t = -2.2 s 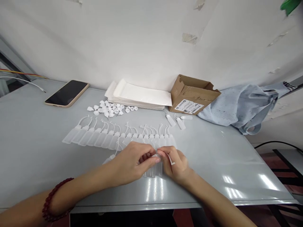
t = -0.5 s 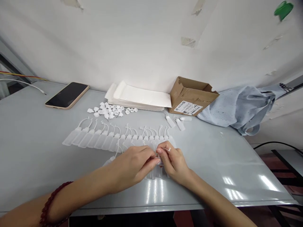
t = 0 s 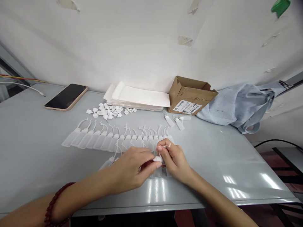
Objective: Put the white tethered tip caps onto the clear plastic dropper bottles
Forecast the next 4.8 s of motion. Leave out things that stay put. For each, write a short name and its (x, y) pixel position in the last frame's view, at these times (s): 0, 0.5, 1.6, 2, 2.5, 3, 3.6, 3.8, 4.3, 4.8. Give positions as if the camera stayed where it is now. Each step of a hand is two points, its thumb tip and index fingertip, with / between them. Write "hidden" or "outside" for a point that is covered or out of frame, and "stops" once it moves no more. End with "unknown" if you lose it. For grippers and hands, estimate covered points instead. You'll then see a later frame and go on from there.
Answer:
clear plastic dropper bottle: (163, 161) hidden (175, 125) stops
clear plastic dropper bottle: (171, 140) (171, 140) (171, 140) (171, 143) (177, 132) (168, 130) (173, 126) (165, 144) (159, 156) (160, 159)
clear plastic dropper bottle: (166, 137) (166, 137) (166, 137) (166, 137) (166, 137) (169, 141) (172, 133) (175, 133) stops
clear plastic dropper bottle: (169, 172) (169, 172) (169, 172) (169, 172) (169, 172) (169, 172) (169, 172) (169, 172) (169, 172) (177, 167)
white tip cap: hidden hidden (123, 115) (123, 116) (131, 121) (144, 138) (145, 138) (151, 145) (153, 150) (155, 156)
left hand: (159, 162)/(146, 172) (115, 112)/(114, 115) (124, 116)/(123, 115) (123, 118)/(122, 117) (132, 123)/(130, 123) (144, 141)/(144, 140) (146, 142)/(145, 141) (152, 148)/(152, 147) (155, 152)/(156, 154) (155, 158)/(160, 160)

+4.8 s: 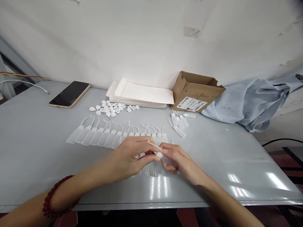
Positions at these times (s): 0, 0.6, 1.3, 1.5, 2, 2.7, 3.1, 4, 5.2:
clear plastic dropper bottle: (166, 159) (165, 158) (163, 158) (164, 153) (163, 153) (164, 155) (164, 157) (176, 139) (185, 121)
clear plastic dropper bottle: (180, 163) (192, 161) (208, 160) stops
white tip cap: (159, 154) (159, 154) (157, 154) (157, 149) (157, 151) (157, 153) (158, 154) (169, 135) hidden
left hand: (159, 157)/(164, 158) (160, 157)/(160, 159) (158, 158)/(153, 162) (158, 148)/(150, 159) (155, 153)/(154, 159) (158, 156)/(146, 167) (158, 158)/(155, 162) (147, 138)/(150, 134) (115, 117)/(112, 119)
right hand: (161, 149)/(167, 161) (161, 157)/(161, 163) (161, 153)/(162, 161) (160, 154)/(157, 155) (161, 147)/(164, 161) (160, 151)/(165, 165) (161, 145)/(168, 162) (176, 131)/(173, 144) (172, 145)/(165, 132)

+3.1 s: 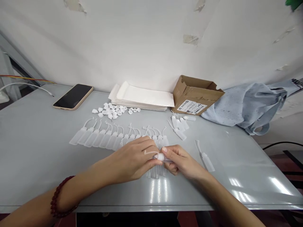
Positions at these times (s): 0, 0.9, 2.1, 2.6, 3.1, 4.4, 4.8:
clear plastic dropper bottle: (165, 159) (177, 142) (185, 123) stops
clear plastic dropper bottle: (180, 134) (180, 134) hidden (181, 133) (180, 132) (159, 153) (163, 149)
white tip cap: (159, 156) (170, 137) hidden hidden hidden hidden hidden
white tip cap: hidden hidden (117, 118) (119, 119) (120, 119) (157, 138) (157, 140)
left hand: (159, 160)/(156, 164) (149, 140)/(151, 136) (117, 119)/(114, 121) (119, 119)/(115, 122) (121, 120)/(118, 122) (160, 139)/(160, 142) (158, 143)/(157, 143)
right hand: (162, 147)/(169, 164) (176, 133)/(173, 146) (173, 147)/(166, 134) (178, 135)/(176, 129) (181, 136)/(175, 132) (162, 150)/(154, 147) (165, 145)/(157, 147)

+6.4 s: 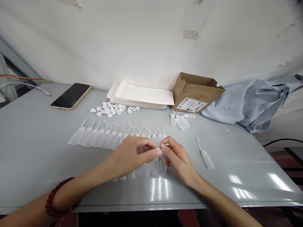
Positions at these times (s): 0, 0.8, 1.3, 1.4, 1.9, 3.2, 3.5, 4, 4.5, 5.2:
clear plastic dropper bottle: (164, 155) (163, 157) (165, 158) (164, 158) (164, 159) (163, 160) (164, 162) (170, 145) (193, 117) (189, 122)
white tip cap: (159, 151) (159, 152) (160, 156) (160, 156) (159, 158) (158, 158) (158, 161) (162, 142) (189, 111) hidden
left hand: (160, 151)/(159, 157) (159, 153)/(156, 159) (155, 157)/(154, 164) (156, 158)/(157, 162) (157, 160)/(154, 166) (160, 162)/(150, 166) (159, 164)/(150, 170) (153, 147)/(154, 141) (119, 114)/(122, 114) (125, 118)/(133, 114)
right hand: (162, 144)/(164, 153) (161, 144)/(164, 154) (158, 141)/(163, 154) (158, 141)/(164, 153) (159, 143)/(162, 154) (159, 143)/(159, 152) (157, 144)/(158, 154) (169, 133)/(170, 140) (193, 120)/(191, 116) (203, 141)/(207, 141)

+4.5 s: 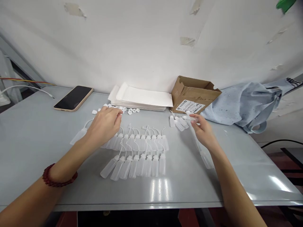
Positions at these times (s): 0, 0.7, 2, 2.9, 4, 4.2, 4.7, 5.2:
clear plastic dropper bottle: (191, 118) (187, 123) stops
clear plastic dropper bottle: (206, 160) (206, 160) (180, 138) (165, 150) (165, 151) (165, 152) (165, 161) (166, 158)
white tip cap: hidden hidden (142, 123) (157, 146) (159, 147) (159, 149) (161, 158) (161, 156)
left hand: (120, 116)/(122, 115) (126, 119)/(133, 115) (143, 125)/(142, 121) (159, 149)/(158, 148) (161, 150)/(161, 149) (160, 152)/(162, 151) (162, 161)/(163, 160) (161, 157)/(165, 158)
right hand: (191, 121)/(189, 117) (201, 141)/(205, 142) (178, 139)/(174, 136) (161, 151)/(161, 147) (164, 147)/(160, 151) (164, 146)/(162, 150) (162, 148)/(166, 162) (166, 145)/(164, 156)

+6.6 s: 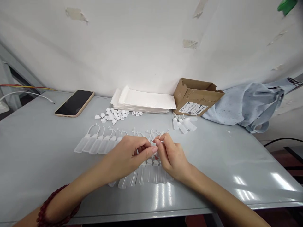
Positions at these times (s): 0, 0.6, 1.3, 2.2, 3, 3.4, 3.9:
clear plastic dropper bottle: (160, 150) (163, 156) (164, 156) (163, 156) (201, 114) (194, 117) (194, 119)
white tip cap: (154, 146) (158, 153) (159, 154) (158, 153) hidden hidden hidden
left hand: (156, 148)/(148, 161) (160, 154)/(151, 164) (159, 157)/(157, 161) (159, 155)/(153, 164) (105, 116)/(108, 117) (114, 120)/(115, 118) (117, 121)/(115, 122)
right hand: (157, 144)/(156, 146) (162, 142)/(161, 147) (161, 141)/(159, 148) (161, 142)/(160, 149) (197, 114)/(200, 112) (190, 116)/(190, 113) (190, 118)/(188, 117)

